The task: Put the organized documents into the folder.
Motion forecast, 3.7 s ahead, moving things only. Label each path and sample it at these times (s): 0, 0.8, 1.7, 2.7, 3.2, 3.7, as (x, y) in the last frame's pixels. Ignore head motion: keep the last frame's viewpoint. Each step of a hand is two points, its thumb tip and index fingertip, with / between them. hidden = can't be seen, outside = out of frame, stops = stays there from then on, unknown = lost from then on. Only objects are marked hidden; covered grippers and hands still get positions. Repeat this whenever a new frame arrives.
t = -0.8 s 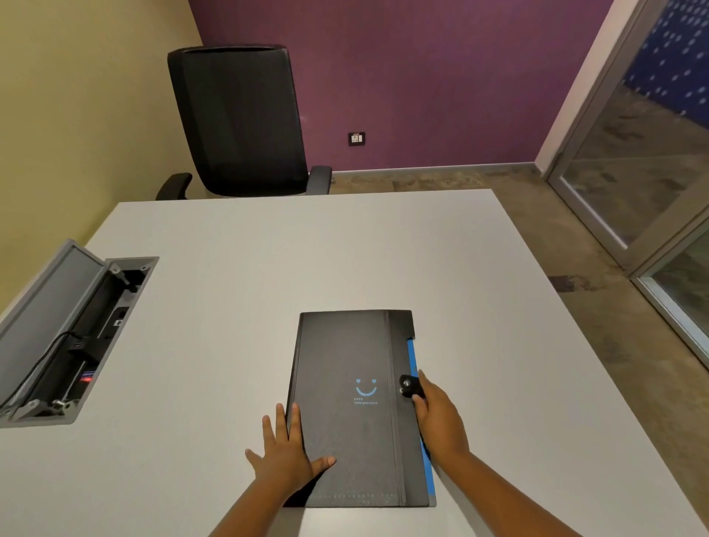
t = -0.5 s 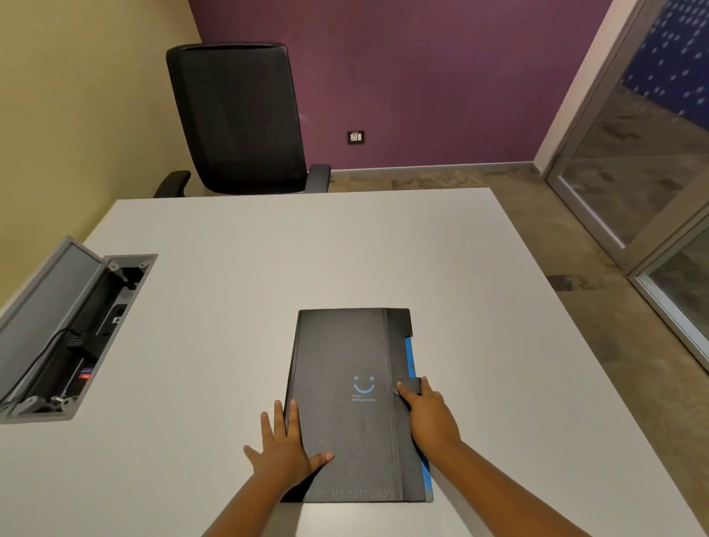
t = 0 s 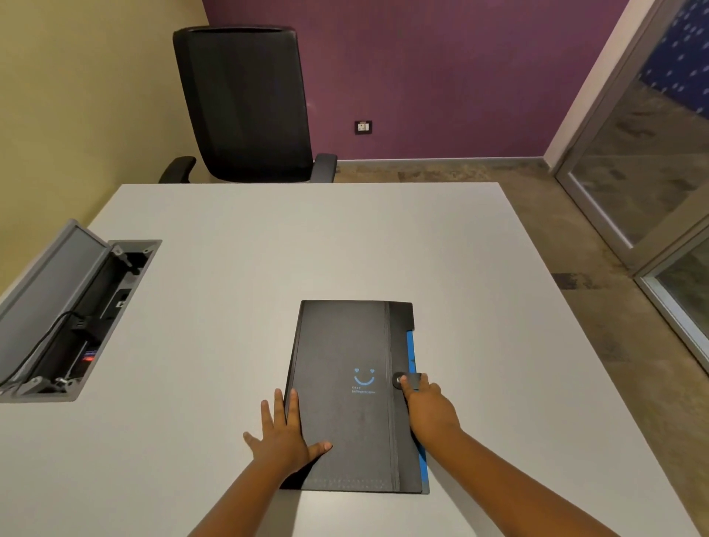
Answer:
black folder with blue smiley: (354, 390) (356, 390) (351, 382) (169, 333) (166, 320) (166, 309)
left hand: (332, 442)/(290, 391) (332, 442)/(289, 392) (296, 403)/(290, 423) (157, 354)/(140, 329) (237, 372)/(213, 343) (251, 354)/(235, 336)
right hand: (405, 392)/(416, 369) (418, 410)/(405, 367) (407, 387)/(416, 380) (331, 395)/(321, 395) (337, 397)/(324, 400) (357, 390)/(345, 391)

